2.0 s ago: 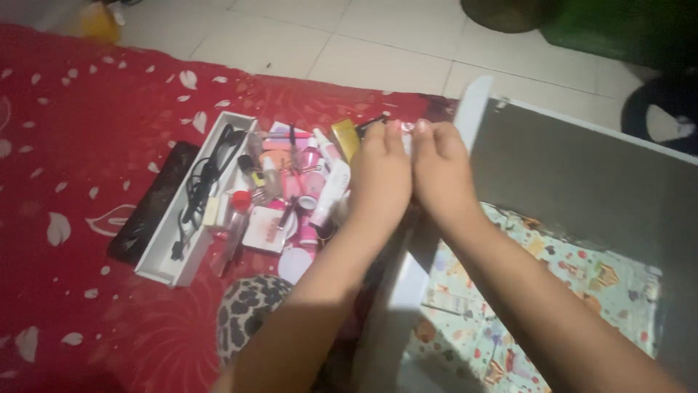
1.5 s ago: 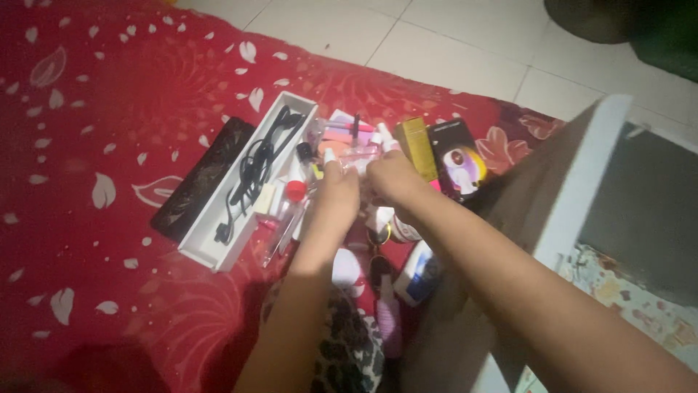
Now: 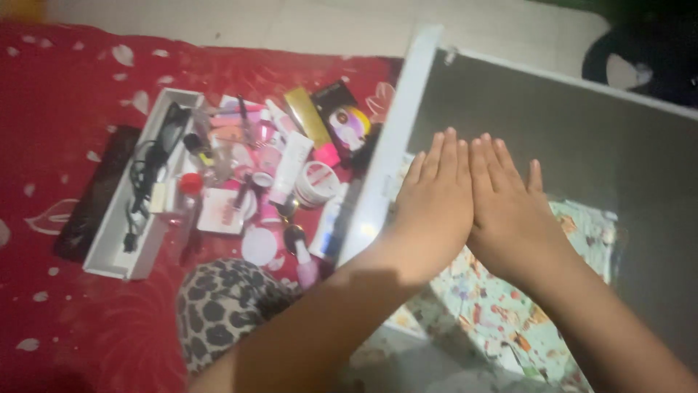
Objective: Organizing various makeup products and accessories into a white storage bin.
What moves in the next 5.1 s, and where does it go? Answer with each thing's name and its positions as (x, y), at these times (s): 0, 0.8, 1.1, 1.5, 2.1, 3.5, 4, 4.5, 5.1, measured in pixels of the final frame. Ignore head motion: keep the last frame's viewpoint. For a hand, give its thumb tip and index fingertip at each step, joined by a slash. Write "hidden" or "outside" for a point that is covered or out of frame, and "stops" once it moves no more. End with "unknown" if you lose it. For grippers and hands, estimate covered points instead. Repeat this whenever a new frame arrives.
small white and pink carton: hidden (383, 243) (385, 243) (468, 270) (585, 363) hidden (612, 366) stops
left hand: (455, 195)/(459, 141) (424, 247)/(421, 240) (428, 251)/(428, 243) (494, 274)/(484, 261) (574, 360)/(579, 352) (597, 375)/(583, 355) (570, 286)/(582, 254) (447, 243)/(453, 203) (385, 226)/(381, 235)
right hand: (458, 205)/(476, 144) (431, 250)/(427, 250) (424, 261)/(423, 245) (507, 262)/(501, 260) (585, 355)/(587, 361) (606, 356)/(612, 355) (584, 297)/(600, 259) (459, 252)/(466, 208) (386, 228)/(379, 236)

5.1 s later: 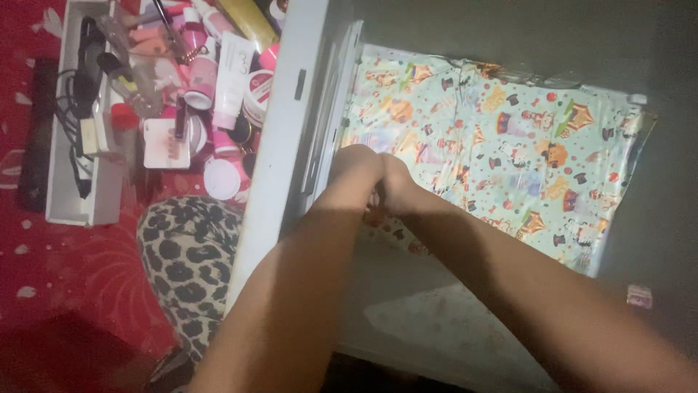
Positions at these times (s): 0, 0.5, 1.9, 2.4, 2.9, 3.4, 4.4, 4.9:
pink cosmetic pen: hidden hidden (402, 51) (167, 100) (144, 84) (135, 163) stops
left hand: (367, 165)/(365, 176) (405, 165)/(398, 169) (399, 35)/(421, 27) (151, 95)/(158, 85) (111, 77)/(115, 67) (183, 98)/outside (360, 231)/(353, 222) (361, 224)/(354, 223)
right hand: (371, 167)/(363, 177) (401, 171)/(400, 177) (443, 18)/(413, 25) (160, 84)/(156, 85) (139, 89)/(139, 92) (205, 110)/outside (374, 248)/(358, 248) (355, 235)/(346, 236)

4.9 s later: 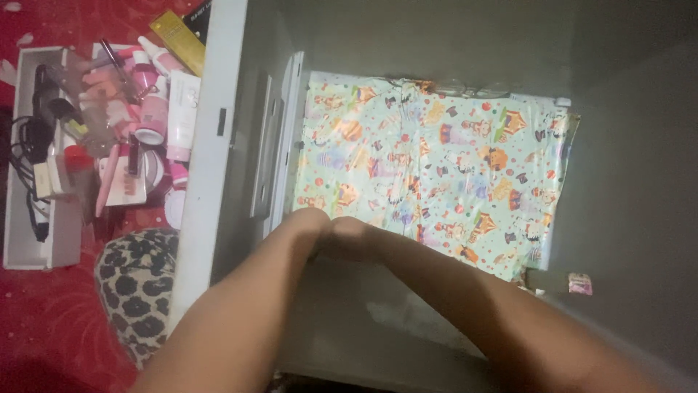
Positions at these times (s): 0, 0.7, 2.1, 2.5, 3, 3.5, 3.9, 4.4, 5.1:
round clear compact with black rim: hidden hidden (108, 82) (56, 99) (79, 126) (41, 142) (44, 174) stops
left hand: (326, 229)/(320, 229) (340, 202)/(336, 203) (62, 79)/(97, 44) (15, 108)/(27, 95) (67, 135)/(54, 125) (19, 144)/outside outside (50, 168)/(51, 157) (42, 125)/(24, 106)
right hand: (320, 240)/(313, 241) (342, 219)/(340, 224) (158, 29)/(153, 44) (77, 86)/(83, 88) (102, 107)/(110, 106) (32, 126)/(25, 112) (50, 140)/(48, 138) (57, 182)/(31, 172) (83, 81)/(85, 69)

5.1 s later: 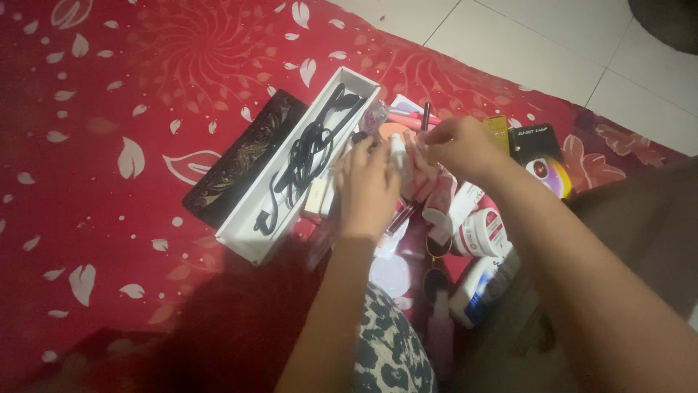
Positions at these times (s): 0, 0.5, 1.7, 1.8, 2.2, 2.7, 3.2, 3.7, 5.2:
black sunset lamp box: (541, 164) (541, 164) (534, 164) (536, 166) (544, 166) (554, 176) (582, 217) outside outside
left hand: (391, 167)/(385, 144) (427, 177)/(418, 152) (528, 176)/(522, 175) (523, 165)/(516, 179) (542, 155)/(517, 174) (545, 137)/(530, 156) (559, 162)/(519, 145) outside outside
right hand: (430, 151)/(428, 140) (425, 206)/(422, 186) (552, 164)/(555, 172) (540, 171)/(546, 173) (549, 161)/(566, 169) (563, 129)/(581, 144) (639, 182)/(616, 169) outside outside

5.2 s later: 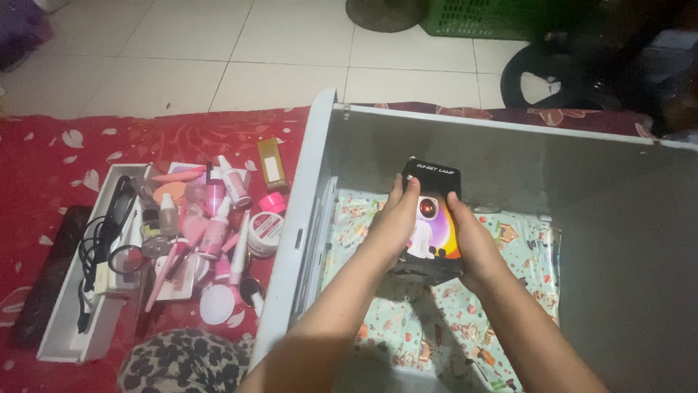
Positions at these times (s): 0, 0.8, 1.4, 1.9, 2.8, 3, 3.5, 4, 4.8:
black sunset lamp box: (430, 221) (428, 217) (428, 219) (424, 222) (435, 216) (442, 209) (443, 220) stops
left hand: (413, 179)/(399, 174) (414, 180)/(397, 176) (418, 186)/(395, 177) (418, 188)/(396, 193) (417, 191)/(413, 184) (410, 180)/(422, 187) (437, 204)/(416, 210) (433, 209)/(415, 202) (436, 220)/(415, 204)
right hand: (454, 195)/(429, 205) (451, 197)/(430, 205) (450, 204)/(432, 213) (441, 205)/(454, 204) (455, 208)/(457, 205) (464, 204)/(453, 200) (470, 208)/(464, 211) (461, 209)/(440, 209) (456, 207)/(448, 209)

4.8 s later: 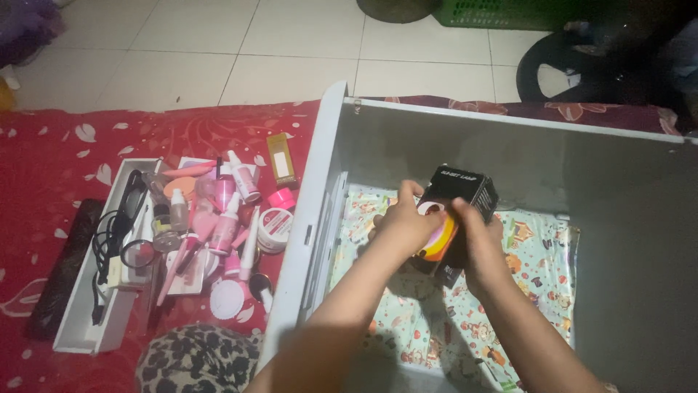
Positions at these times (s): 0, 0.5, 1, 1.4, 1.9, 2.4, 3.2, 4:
black sunset lamp box: (449, 221) (456, 226) (426, 239) (434, 240) (519, 235) (563, 224) stops
thin-framed clear eyeglasses: hidden hidden (505, 204) (505, 204) (505, 204) (505, 204) (505, 204) (464, 183)
left hand: (442, 215)/(422, 199) (427, 218)/(383, 211) (391, 227)/(384, 222) (398, 227)/(388, 221) (478, 225)/(472, 217) (520, 230)/(504, 219) (505, 210)/(492, 211) (451, 184)/(441, 179)
right hand: (464, 202)/(455, 204) (469, 218)/(503, 217) (451, 248)/(447, 257) (460, 249)/(458, 255) (545, 247)/(545, 249) (571, 249)/(583, 256) (511, 210)/(515, 202) (457, 195)/(455, 183)

